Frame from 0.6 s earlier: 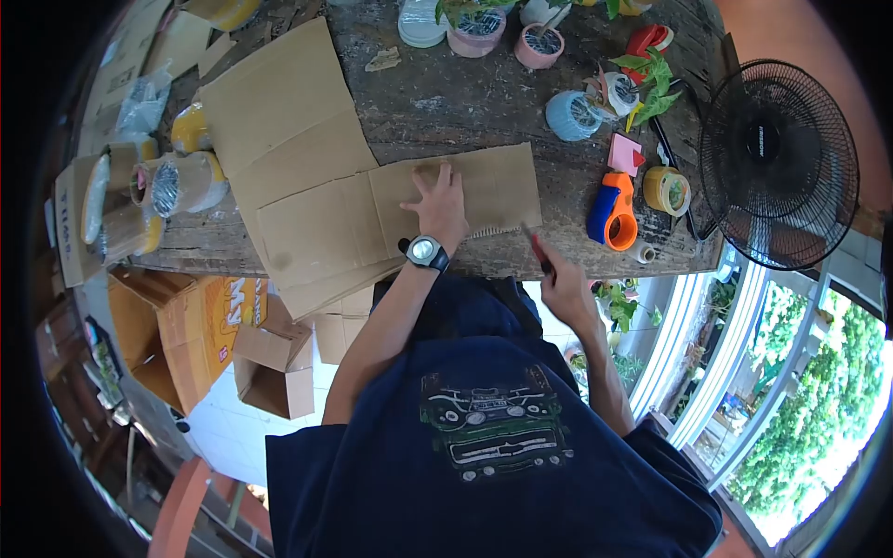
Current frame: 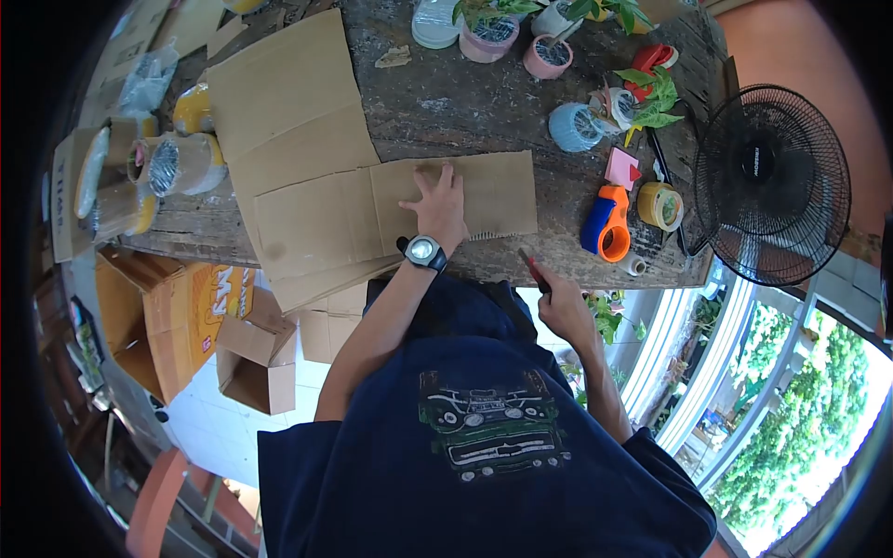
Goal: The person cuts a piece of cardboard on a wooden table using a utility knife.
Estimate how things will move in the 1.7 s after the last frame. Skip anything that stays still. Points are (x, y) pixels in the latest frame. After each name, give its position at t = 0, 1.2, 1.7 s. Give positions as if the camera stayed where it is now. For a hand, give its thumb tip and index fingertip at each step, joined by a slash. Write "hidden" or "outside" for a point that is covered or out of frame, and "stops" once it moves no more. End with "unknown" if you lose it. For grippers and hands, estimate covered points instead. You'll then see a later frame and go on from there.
red utility knife: (536, 273) (539, 202) (620, 250)
right hand: (549, 290)/(540, 253) (548, 227)/(542, 190) (592, 273)/(609, 229)

